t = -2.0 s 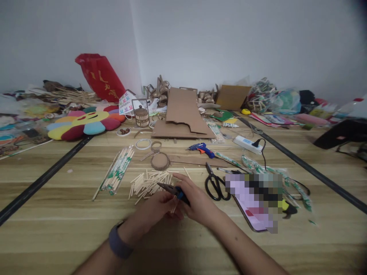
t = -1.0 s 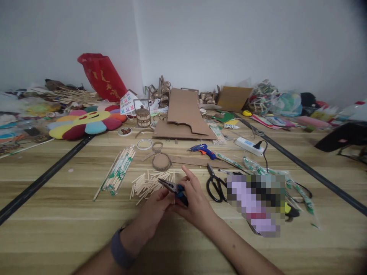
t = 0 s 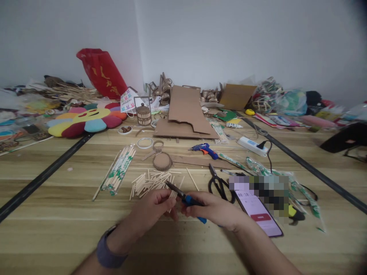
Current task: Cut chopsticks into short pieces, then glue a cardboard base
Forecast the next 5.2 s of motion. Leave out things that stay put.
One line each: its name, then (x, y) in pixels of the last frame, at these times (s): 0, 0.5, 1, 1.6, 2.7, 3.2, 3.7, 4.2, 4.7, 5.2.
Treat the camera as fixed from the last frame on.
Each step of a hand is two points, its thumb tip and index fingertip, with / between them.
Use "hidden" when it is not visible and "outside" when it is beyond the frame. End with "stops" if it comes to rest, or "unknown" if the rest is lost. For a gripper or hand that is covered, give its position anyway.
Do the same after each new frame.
short wooden chopstick piece: (177, 191) (179, 192) (179, 191) (178, 191) (179, 189) (178, 198) (180, 200) (182, 202) (178, 210) (178, 208)
left hand: (181, 198)/(180, 208) (183, 200)/(179, 211) (181, 200)/(178, 211) (178, 196)/(173, 211) (176, 194)/(173, 207) (174, 201)/(178, 203) (170, 202)/(175, 202) (178, 204)/(178, 213) (188, 201)/(184, 213) (189, 202)/(187, 211)
right hand: (186, 213)/(184, 212) (187, 215)/(183, 212) (187, 214)/(187, 214) (185, 217)/(183, 213) (185, 216)/(180, 209) (189, 200)/(184, 197) (190, 203)/(185, 201) (187, 200)/(187, 202) (184, 207)/(182, 204) (185, 200)/(183, 195)

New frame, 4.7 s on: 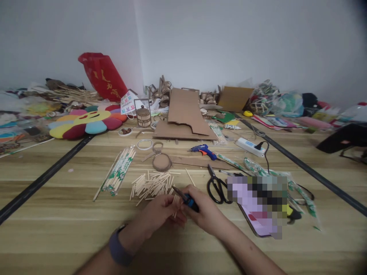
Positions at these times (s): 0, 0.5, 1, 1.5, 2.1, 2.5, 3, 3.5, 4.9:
blue-handled pliers: (186, 198) (190, 194) (182, 200) (181, 201) (194, 187) (202, 181) (194, 189) (193, 191) (182, 195)
long wooden chopstick: (191, 179) (191, 179) (191, 179) (191, 179) (191, 179) (191, 179) hidden hidden (168, 174)
left hand: (187, 200)/(183, 212) (187, 201)/(186, 210) (182, 201)/(183, 202) (181, 201)/(183, 207) (158, 181)/(159, 181) (153, 174)/(156, 174) (180, 209)/(179, 212) (174, 195)/(174, 199) (180, 194)/(183, 199)
right hand: (183, 206)/(181, 203) (184, 199)/(182, 194) (176, 216)/(176, 179) (175, 216)/(176, 180) (187, 192)/(185, 179) (201, 187)/(201, 184) (206, 196)/(201, 191) (205, 194)/(201, 193) (179, 209)/(176, 187)

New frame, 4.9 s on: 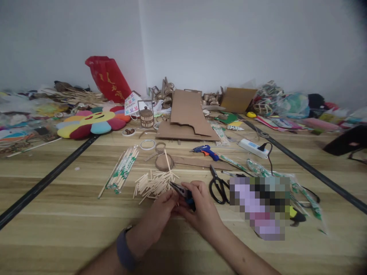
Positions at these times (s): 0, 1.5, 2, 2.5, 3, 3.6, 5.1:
blue-handled pliers: (184, 194) (197, 191) (191, 193) (189, 201) (188, 196) (190, 200) (188, 202)
long wooden chopstick: (170, 173) (184, 178) (174, 175) (173, 170) (166, 166) (185, 177) (190, 182)
left hand: (182, 193)/(185, 199) (190, 200)/(188, 210) (184, 193)/(184, 199) (184, 194)/(185, 200) (178, 187)/(179, 192) (184, 198)/(180, 208) (184, 203)/(179, 217)
right hand: (181, 208)/(179, 186) (183, 198)/(189, 194) (181, 205)/(184, 193) (181, 205)/(182, 207) (192, 214)/(184, 204) (199, 219)/(188, 213) (199, 221)/(187, 217)

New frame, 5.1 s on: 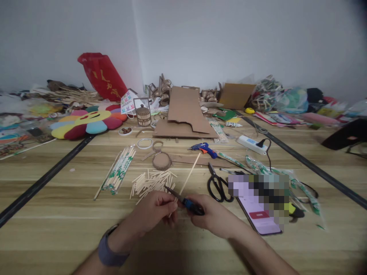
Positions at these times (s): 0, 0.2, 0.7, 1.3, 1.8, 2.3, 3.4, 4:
blue-handled pliers: (185, 202) (184, 201) (186, 200) (185, 200) (194, 187) (186, 192) (188, 202) (193, 196)
long wooden chopstick: (187, 181) (187, 180) (186, 179) (186, 181) (170, 166) (197, 185) (190, 198) (177, 183)
left hand: (181, 203)/(177, 217) (182, 203)/(176, 215) (182, 199)/(179, 207) (182, 198)/(178, 209) (171, 185)/(170, 194) (172, 199)/(179, 198) (184, 202)/(184, 212) (181, 195)/(180, 204)
right hand: (196, 221)/(184, 217) (196, 220)/(183, 218) (195, 222)/(181, 211) (195, 221)/(186, 215) (191, 199)/(188, 196) (189, 197)/(184, 194) (188, 209)/(178, 191) (184, 201)/(182, 183)

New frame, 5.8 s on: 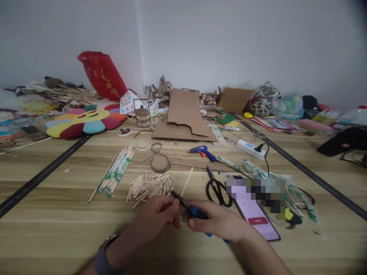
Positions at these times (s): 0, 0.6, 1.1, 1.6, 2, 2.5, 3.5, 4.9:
left hand: (181, 206)/(181, 219) (184, 211)/(184, 225) (183, 211)/(182, 226) (184, 210)/(182, 223) (185, 209)/(182, 220) (186, 211)/(183, 221) (186, 210)/(182, 223) (183, 207)/(175, 225)
right hand: (186, 225)/(185, 221) (185, 228)/(181, 226) (183, 233)/(181, 227) (189, 228)/(181, 225) (194, 226)/(186, 226) (198, 225)/(185, 222) (193, 222)/(184, 224) (184, 220)/(178, 222)

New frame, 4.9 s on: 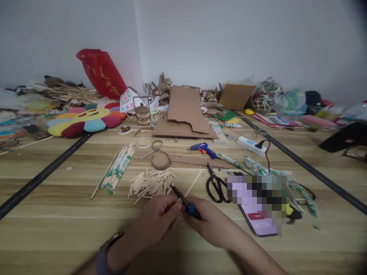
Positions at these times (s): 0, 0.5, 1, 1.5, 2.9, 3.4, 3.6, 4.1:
blue-handled pliers: (188, 205) (187, 203) (193, 193) (184, 194) (186, 197) (179, 197) (189, 194) (177, 201)
long wooden chopstick: (189, 189) (188, 188) (180, 195) hidden (175, 189) (174, 187) (164, 178) (166, 179)
left hand: (183, 203)/(176, 220) (179, 201)/(173, 218) (175, 199)/(173, 210) (170, 203)/(174, 203) (180, 195)/(180, 203) (180, 195)/(182, 201) (169, 181)/(173, 189) (173, 185)/(176, 192)
right hand: (185, 216)/(179, 217) (180, 209)/(177, 214) (191, 195)/(184, 187) (185, 198)/(185, 198) (174, 210)/(180, 180) (173, 210)/(177, 183) (175, 201)/(182, 199) (178, 222)/(170, 209)

